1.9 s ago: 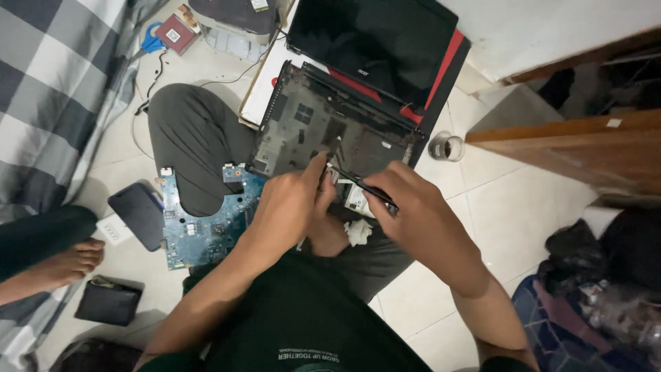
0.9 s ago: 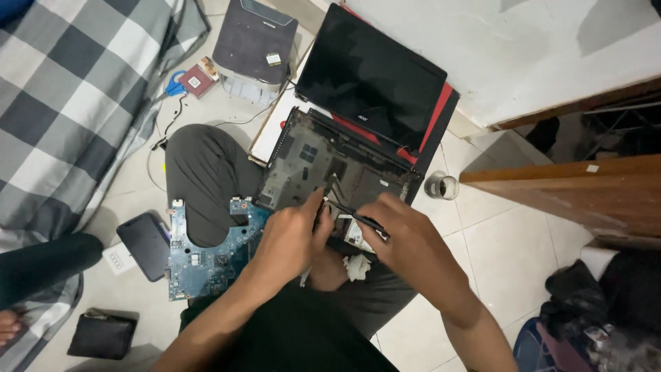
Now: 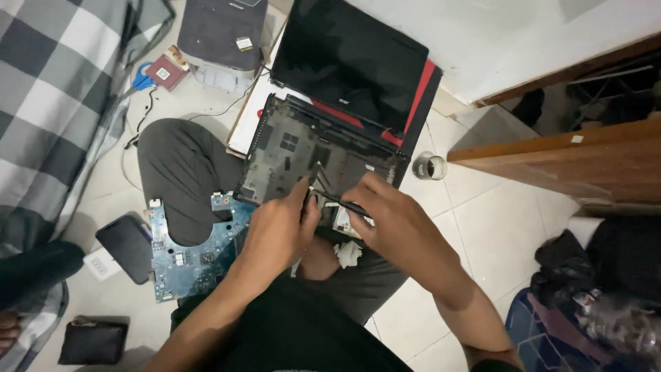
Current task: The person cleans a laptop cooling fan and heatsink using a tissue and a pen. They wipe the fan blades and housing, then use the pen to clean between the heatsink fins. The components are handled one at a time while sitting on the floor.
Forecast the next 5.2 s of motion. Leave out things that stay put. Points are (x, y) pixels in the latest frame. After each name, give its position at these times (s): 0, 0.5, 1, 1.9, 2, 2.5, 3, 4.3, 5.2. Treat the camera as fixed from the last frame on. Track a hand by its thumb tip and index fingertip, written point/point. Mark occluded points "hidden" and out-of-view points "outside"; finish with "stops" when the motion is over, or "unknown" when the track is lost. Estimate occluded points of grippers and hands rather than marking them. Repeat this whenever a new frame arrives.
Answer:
laptop cooling fan with heatsink and copper pipe: (305, 209) (305, 211) (304, 214) (289, 203) (281, 199) (325, 203) (230, 176) (196, 159) (258, 167)
black pen-like tweezers: (344, 204) (345, 206) (347, 207) (358, 202) (349, 199) (349, 207) (323, 175) (240, 19) (331, 179)
left hand: (313, 201)/(308, 184) (313, 202)/(308, 182) (315, 207)/(309, 189) (264, 179)/(282, 185) (263, 167)/(286, 175) (305, 186)/(319, 190) (212, 156)/(219, 158) (180, 145)/(205, 140) (248, 162)/(222, 122)
right hand: (350, 214)/(341, 201) (347, 213)/(340, 204) (352, 212)/(343, 207) (359, 208)/(353, 193) (353, 205)/(349, 194) (341, 218)/(336, 212) (325, 179)/(321, 162) (245, 22)/(233, 13) (343, 187)/(334, 171)

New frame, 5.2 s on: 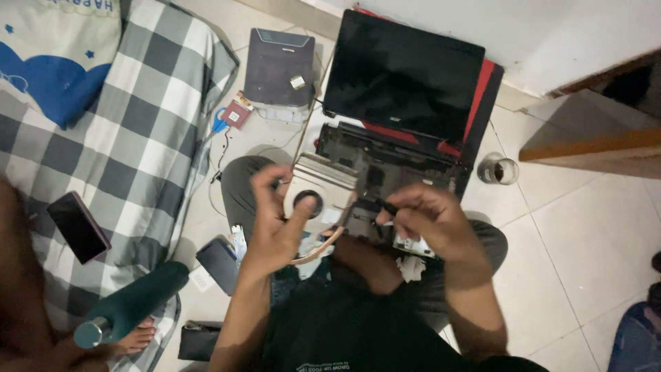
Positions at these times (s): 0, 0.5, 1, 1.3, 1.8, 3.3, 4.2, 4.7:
laptop cooling fan with heatsink and copper pipe: (318, 203) (376, 222) (386, 225) (389, 228) (402, 229) (393, 222) (390, 225) (386, 226)
black pen-like tweezers: (386, 207) (395, 235) (405, 241) (435, 259) (431, 261) (404, 245) (412, 250) (419, 243)
left hand: (309, 198)/(285, 167) (366, 223)/(378, 219) (381, 227)/(388, 225) (369, 217)/(376, 217) (383, 223)/(384, 223) (376, 219)/(382, 219) (383, 227)/(387, 225) (371, 234)/(385, 203)
right hand: (399, 214)/(389, 199) (412, 242)/(401, 229) (418, 250)/(410, 233) (428, 261)/(420, 242) (424, 265)/(421, 247) (401, 257)/(392, 218) (413, 258)/(396, 224) (426, 253)/(409, 219)

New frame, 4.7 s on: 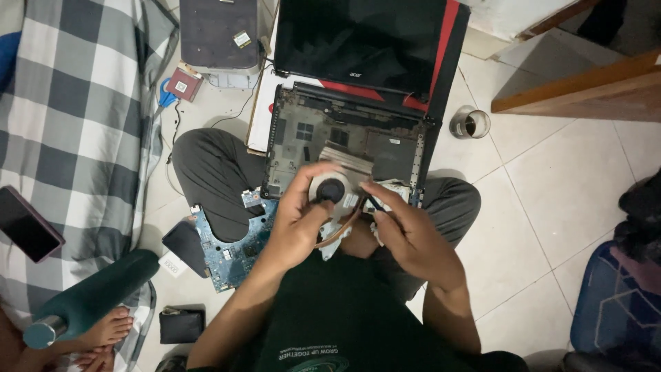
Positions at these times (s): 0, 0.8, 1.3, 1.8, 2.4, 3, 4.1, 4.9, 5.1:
laptop cooling fan with heatsink and copper pipe: (339, 190) (330, 189) (331, 187) (334, 191) (332, 193) (334, 195) (331, 190) (321, 180) (321, 179)
black pen-like tweezers: (376, 206) (362, 215) (368, 216) (365, 217) (362, 217) (362, 218) (378, 223) (366, 210) (380, 221)
left hand: (324, 200)/(335, 166) (334, 201)/(335, 185) (336, 210)/(334, 197) (336, 212)/(335, 191) (333, 212)/(329, 185) (335, 208)/(340, 180) (330, 206)/(331, 179) (316, 195)/(315, 172) (320, 197)/(314, 174)
right hand: (384, 214)/(364, 181) (372, 231)/(351, 200) (368, 231)/(352, 195) (365, 230)/(349, 195) (361, 231)/(346, 197) (363, 232)/(347, 197) (367, 224)/(357, 206) (375, 223)/(368, 210) (371, 224)/(372, 212)

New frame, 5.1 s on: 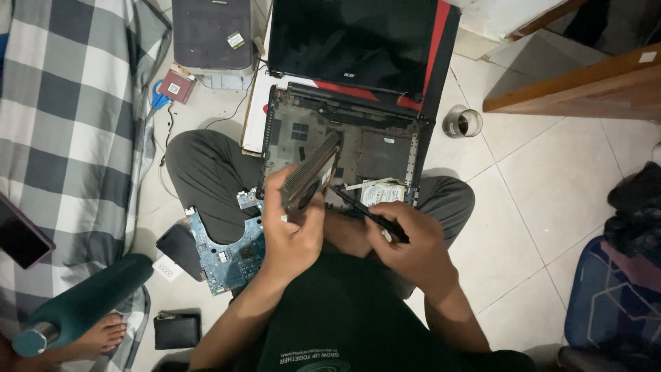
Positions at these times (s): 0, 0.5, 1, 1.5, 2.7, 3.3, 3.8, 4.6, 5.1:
laptop cooling fan with heatsink and copper pipe: (313, 175) (322, 176) (343, 178) (336, 177) (325, 175) (299, 184) (288, 191) (292, 183) (303, 191)
black pen-like tweezers: (372, 216) (387, 215) (402, 209) (390, 202) (376, 198) (356, 202) (335, 201) (343, 189) (354, 195)
left hand: (312, 193)/(305, 169) (337, 188)/(331, 163) (365, 185)/(376, 167) (354, 185)/(366, 154) (340, 190)/(354, 168) (312, 193)/(315, 167) (291, 207)/(284, 184) (297, 192)/(285, 174) (310, 197)/(303, 180)
right hand: (363, 219)/(364, 207) (379, 220)/(376, 208) (397, 213)/(393, 200) (390, 206)/(387, 202) (382, 208)/(378, 207) (356, 209)/(346, 190) (336, 213)/(335, 196) (354, 195)/(344, 183) (365, 205)/(357, 200)

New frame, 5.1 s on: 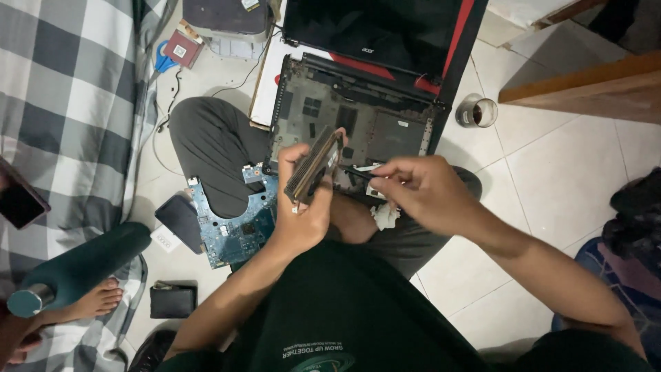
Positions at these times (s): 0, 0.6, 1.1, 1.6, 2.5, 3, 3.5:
laptop cooling fan with heatsink and copper pipe: (315, 167) (308, 170) (290, 186) (310, 175) (325, 173) (319, 184) (321, 191)
black pen-like tweezers: (368, 176) (351, 163) (323, 175) (340, 167) (356, 169) (352, 182) (353, 188)
left hand: (322, 174)/(316, 157) (314, 169)/(310, 161) (217, 193)/(229, 175) (193, 233)/(174, 224) (185, 253)/(169, 244) (195, 249)/(186, 235) (188, 256)/(171, 240)
right hand: (379, 187)/(371, 181) (330, 177)/(340, 185) (310, 185)/(323, 196) (324, 178)/(333, 185) (343, 180)/(348, 185) (337, 192)/(344, 196) (339, 202)/(341, 193)

